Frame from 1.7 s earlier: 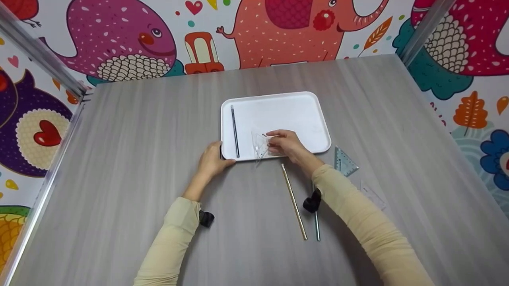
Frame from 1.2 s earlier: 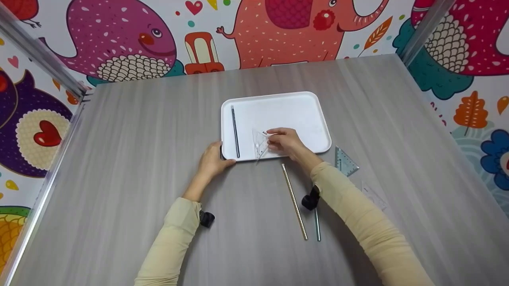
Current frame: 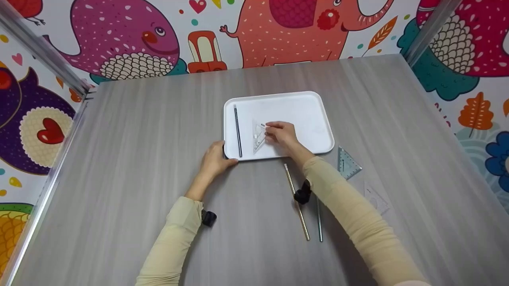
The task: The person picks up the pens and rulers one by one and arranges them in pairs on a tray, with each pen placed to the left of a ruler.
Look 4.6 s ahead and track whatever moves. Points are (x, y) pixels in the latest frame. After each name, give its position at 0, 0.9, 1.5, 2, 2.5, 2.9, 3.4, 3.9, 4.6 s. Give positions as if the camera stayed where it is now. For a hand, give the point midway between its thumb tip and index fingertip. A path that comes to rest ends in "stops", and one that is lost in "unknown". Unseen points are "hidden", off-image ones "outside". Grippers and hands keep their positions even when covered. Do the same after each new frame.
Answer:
small clear triangle ruler: (259, 134) (254, 130) stops
right hand: (266, 130) (260, 125) (257, 124) (256, 127) (259, 129) (265, 127) (268, 129) (271, 133) (279, 154)

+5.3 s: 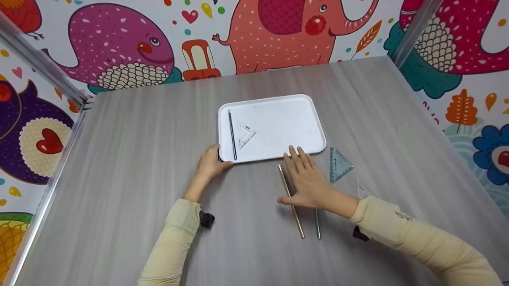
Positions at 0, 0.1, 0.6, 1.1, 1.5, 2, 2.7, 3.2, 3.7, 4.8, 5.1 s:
gold pencil: (290, 199) (290, 199) (290, 199) (290, 199) (289, 202) (287, 201) (280, 215) (280, 214) (280, 211) (279, 201) (276, 190)
right hand: (281, 180) (282, 182) (283, 188) (287, 205) (290, 211) (290, 212) (283, 226) (283, 226) (284, 224) (282, 213) (277, 201)

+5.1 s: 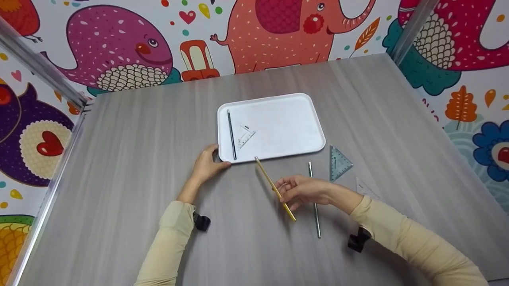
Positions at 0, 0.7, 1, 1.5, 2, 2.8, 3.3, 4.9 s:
gold pencil: (275, 189) (267, 161) (266, 153) (268, 147) (266, 144) (264, 141) (263, 137) (266, 133)
right hand: (277, 201) (269, 172) (267, 163) (268, 157) (265, 154) (264, 153) (262, 148) (266, 142)

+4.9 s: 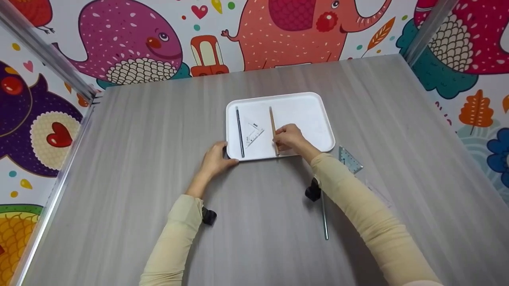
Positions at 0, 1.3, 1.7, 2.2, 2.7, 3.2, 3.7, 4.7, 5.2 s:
right hand: (274, 141) (271, 138) (270, 138) (269, 142) (270, 143) (271, 135) (275, 138) (292, 161) unknown

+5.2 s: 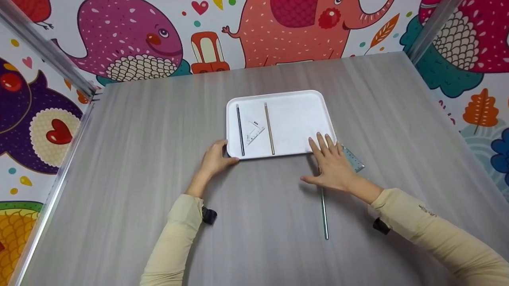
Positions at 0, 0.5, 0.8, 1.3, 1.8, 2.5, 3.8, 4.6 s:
teal triangle ruler: (352, 160) (352, 160) (352, 160) (352, 160) (352, 160) (345, 162) (352, 170) (351, 172)

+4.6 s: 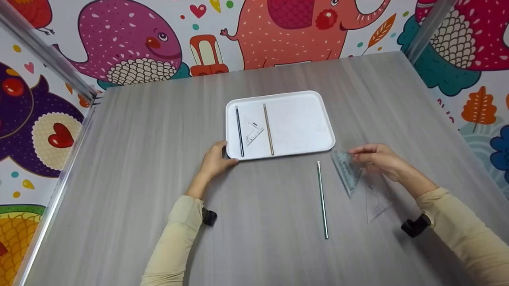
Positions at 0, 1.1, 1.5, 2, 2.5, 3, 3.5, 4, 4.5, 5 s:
teal triangle ruler: (348, 171) (332, 170) (329, 172) (324, 173) (318, 174) (313, 175) (313, 172) (309, 172) (306, 166) (301, 164)
right hand: (350, 160) (333, 158) (331, 161) (327, 163) (321, 164) (315, 164) (316, 162) (312, 161) (308, 156) (305, 154)

